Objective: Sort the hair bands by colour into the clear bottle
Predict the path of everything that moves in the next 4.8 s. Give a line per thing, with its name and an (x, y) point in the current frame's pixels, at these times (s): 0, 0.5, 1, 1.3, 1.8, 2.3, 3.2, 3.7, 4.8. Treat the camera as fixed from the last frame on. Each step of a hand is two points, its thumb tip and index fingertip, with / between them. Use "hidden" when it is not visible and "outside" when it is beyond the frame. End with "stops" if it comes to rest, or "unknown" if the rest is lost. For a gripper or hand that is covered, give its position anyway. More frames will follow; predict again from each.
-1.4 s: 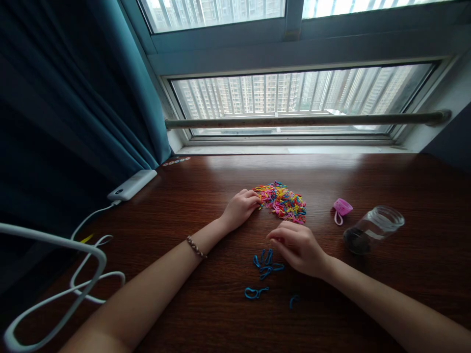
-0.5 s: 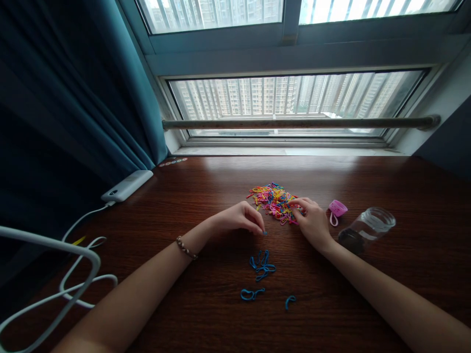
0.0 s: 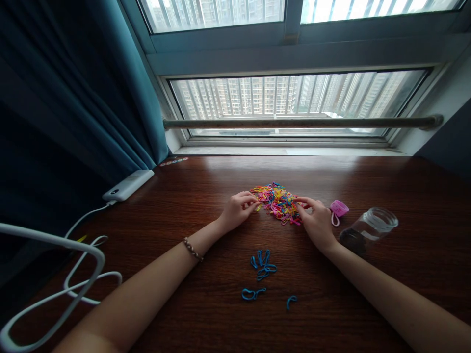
blue hair band: hidden (298, 201) (260, 258) (260, 257) (260, 257) (260, 257) (260, 257) hidden hidden
blue hair band: hidden hidden hidden hidden hidden hidden (294, 199) (264, 261) hidden
left hand: (260, 203)/(260, 205) (259, 206)/(261, 206) (267, 217)/(274, 199) (262, 207)/(264, 196) (252, 204)/(255, 197) (253, 202)/(254, 203) (251, 197)/(253, 192) (251, 195)/(252, 194) (253, 197)/(256, 196)
right hand: (298, 205)/(295, 200) (298, 200)/(299, 201) (268, 269)/(258, 259) (273, 250)/(267, 250) (290, 211)/(284, 205) (290, 213)/(283, 212) (298, 202)/(294, 201) (272, 258)/(267, 264) (290, 215)/(279, 211)

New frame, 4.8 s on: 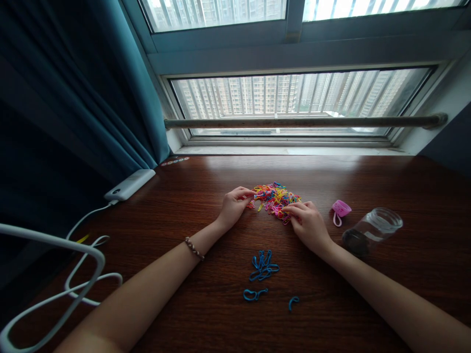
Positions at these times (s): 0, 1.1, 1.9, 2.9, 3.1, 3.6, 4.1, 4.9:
blue hair band: (255, 197) (270, 239) (272, 258) (272, 258) (272, 258) hidden hidden hidden
left hand: (255, 197)/(258, 196) (270, 241)/(274, 240) (268, 211)/(270, 195) (256, 198)/(255, 194) (257, 198)/(255, 196) (258, 199)/(258, 206) (264, 205)/(267, 200) (253, 200)/(256, 199)
right hand: (292, 215)/(281, 211) (299, 212)/(287, 206) (295, 210)/(288, 207) (295, 206)/(289, 205) (294, 207)/(288, 205) (284, 221)/(277, 228) (308, 200)/(298, 206) (291, 212)/(283, 199)

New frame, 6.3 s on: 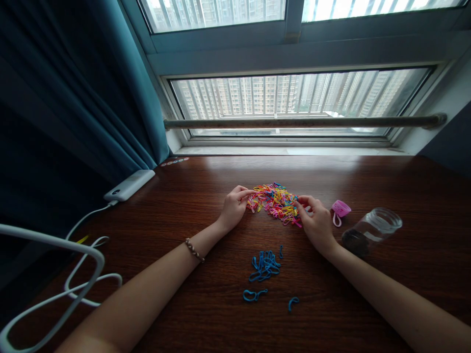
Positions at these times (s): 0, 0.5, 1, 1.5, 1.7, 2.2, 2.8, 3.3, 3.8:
blue hair band: (296, 204) (262, 256) (263, 257) hidden hidden hidden hidden hidden hidden
blue hair band: hidden hidden hidden (271, 227) (275, 256) hidden hidden hidden hidden
left hand: (249, 196)/(258, 193) (248, 195)/(253, 194) (261, 205)/(262, 206) (270, 226)/(271, 229) (278, 254)/(276, 259) (266, 206)/(270, 193) (268, 208)/(273, 196) stops
right hand: (297, 203)/(296, 202) (269, 269)/(268, 269) (271, 268)/(272, 266) (298, 206)/(295, 199) (300, 205)/(298, 198) (301, 206)/(293, 200) (305, 204)/(295, 197) stops

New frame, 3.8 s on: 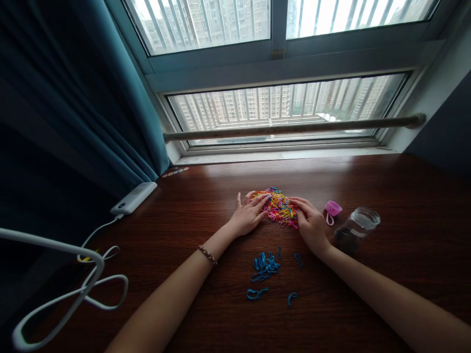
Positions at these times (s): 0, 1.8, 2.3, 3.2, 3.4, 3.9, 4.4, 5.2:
blue hair band: hidden hidden hidden hidden hidden (291, 206) (291, 205) (262, 257)
right hand: (299, 210)/(288, 203) (302, 224)/(293, 214) (291, 209)/(285, 203) (290, 213)/(288, 209) (292, 211)/(291, 211) (296, 207)/(293, 206) (295, 207)/(291, 207) (270, 258)/(263, 256)

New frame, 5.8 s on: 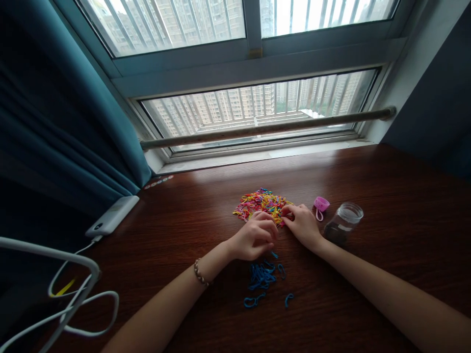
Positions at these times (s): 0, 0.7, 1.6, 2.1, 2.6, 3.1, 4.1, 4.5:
blue hair band: hidden hidden (248, 204) (266, 233) (258, 250) (258, 250) (258, 250) hidden
blue hair band: hidden hidden hidden hidden hidden hidden (281, 207) (257, 255)
left hand: (275, 245)/(274, 252) (260, 217)/(268, 205) (249, 207)/(252, 204) (265, 232)/(265, 231) (259, 213)/(262, 209) (259, 217)/(263, 215) (249, 203)/(247, 201) (246, 200)/(246, 200)
right hand: (284, 216)/(281, 214) (286, 210)/(282, 208) (265, 253)/(264, 250) (275, 222)/(270, 208) (275, 221)/(273, 212) (277, 219)/(270, 210) (283, 209)/(281, 207) (264, 258)/(259, 253)

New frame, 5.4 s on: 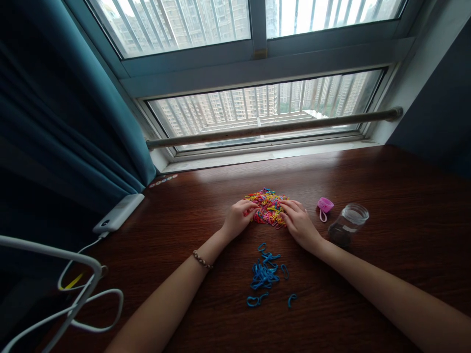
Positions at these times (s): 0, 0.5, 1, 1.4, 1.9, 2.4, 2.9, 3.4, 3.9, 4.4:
blue hair band: hidden hidden (286, 210) (266, 254) hidden hidden hidden hidden hidden hidden
left hand: (259, 210)/(261, 208) (260, 216)/(262, 216) (259, 215)/(257, 214) (249, 201)/(248, 202) (275, 243)/(271, 248) (256, 210)/(256, 208) (254, 213)/(259, 209) (258, 212)/(262, 209) (257, 213)/(256, 210) (253, 209)/(255, 209)
right hand: (283, 213)/(277, 205) (291, 208)/(288, 203) (287, 210)/(287, 209) (269, 253)/(267, 252) (283, 211)/(274, 203) (283, 213)/(272, 205) (290, 208)/(278, 204) (289, 209)/(279, 206) (278, 222)/(271, 221) (277, 225)/(271, 224)

